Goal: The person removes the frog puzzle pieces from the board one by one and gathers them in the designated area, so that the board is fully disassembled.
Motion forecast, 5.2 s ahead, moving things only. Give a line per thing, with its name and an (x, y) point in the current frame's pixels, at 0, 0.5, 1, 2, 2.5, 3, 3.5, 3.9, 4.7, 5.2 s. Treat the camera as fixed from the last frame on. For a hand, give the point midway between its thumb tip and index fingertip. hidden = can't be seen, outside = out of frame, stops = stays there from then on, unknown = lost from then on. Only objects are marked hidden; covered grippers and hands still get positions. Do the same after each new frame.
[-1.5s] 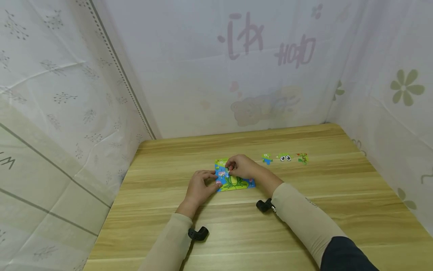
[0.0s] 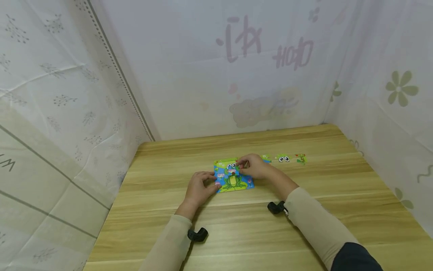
blue puzzle piece with pink lotus: (233, 172) (252, 171) (266, 174) stops
right hand: (234, 170) (254, 170) (266, 174) (271, 176) (272, 176) (267, 169) (247, 171) (234, 174) (231, 175) (232, 171)

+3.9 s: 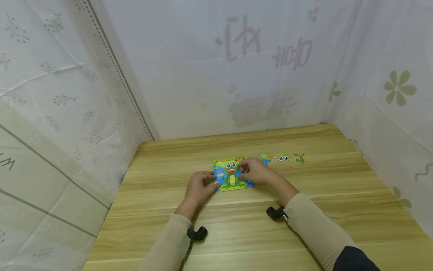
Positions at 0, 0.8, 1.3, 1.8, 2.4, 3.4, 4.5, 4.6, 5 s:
frog mouth puzzle piece: (231, 173) (231, 174) (232, 173) (232, 173) (232, 173) (236, 168) (267, 164) (271, 164) (281, 167)
right hand: (234, 173) (230, 174) (231, 171) (231, 170) (232, 171) (237, 169) (268, 165) (272, 164) (282, 166)

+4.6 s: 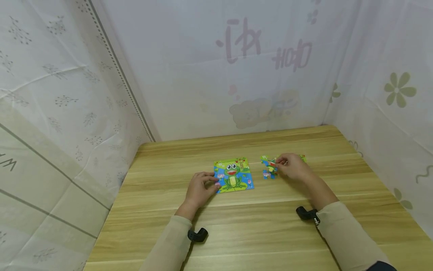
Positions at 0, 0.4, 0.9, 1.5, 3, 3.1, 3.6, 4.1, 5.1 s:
frog mouth puzzle piece: (272, 166) (282, 168) (287, 172) (287, 173) hidden hidden (288, 173) stops
right hand: (272, 166) (282, 168) (287, 170) (287, 170) (260, 167) (256, 168) (241, 172) (240, 174) (241, 170)

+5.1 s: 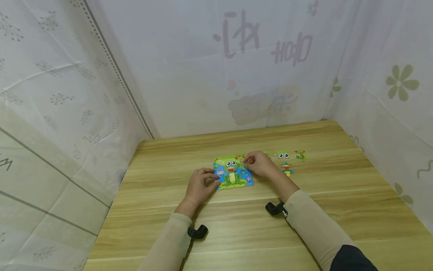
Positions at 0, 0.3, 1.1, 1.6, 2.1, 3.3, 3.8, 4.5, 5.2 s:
blue and green edge puzzle piece: (243, 169) (243, 169) (244, 169) (243, 169) (243, 169) (269, 165) (285, 167) (299, 169) (306, 171)
left hand: (215, 182) (222, 184) (236, 183) (237, 183) (237, 183) (236, 184) (232, 182) (210, 183) (210, 184)
right hand: (240, 166) (240, 166) (240, 165) (240, 165) (240, 164) (271, 160) (287, 162) (301, 164) (307, 165)

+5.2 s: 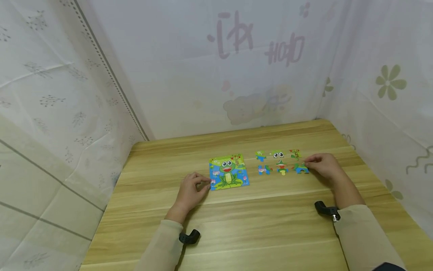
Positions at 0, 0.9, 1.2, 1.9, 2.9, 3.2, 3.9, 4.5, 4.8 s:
right hand: (301, 164) (302, 164) (296, 162) (254, 166) (219, 182) (218, 183) (219, 180) stops

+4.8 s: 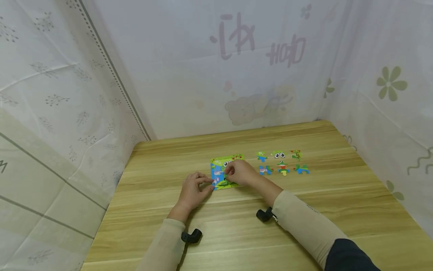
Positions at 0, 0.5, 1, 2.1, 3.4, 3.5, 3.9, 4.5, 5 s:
corner puzzle piece with lotus and lily pad: (220, 181) (228, 179) (244, 179) (264, 189) (269, 190) stops
right hand: (222, 178) (230, 178) (243, 180) (266, 188) (269, 189) (269, 189) (264, 183) (238, 176) (228, 177)

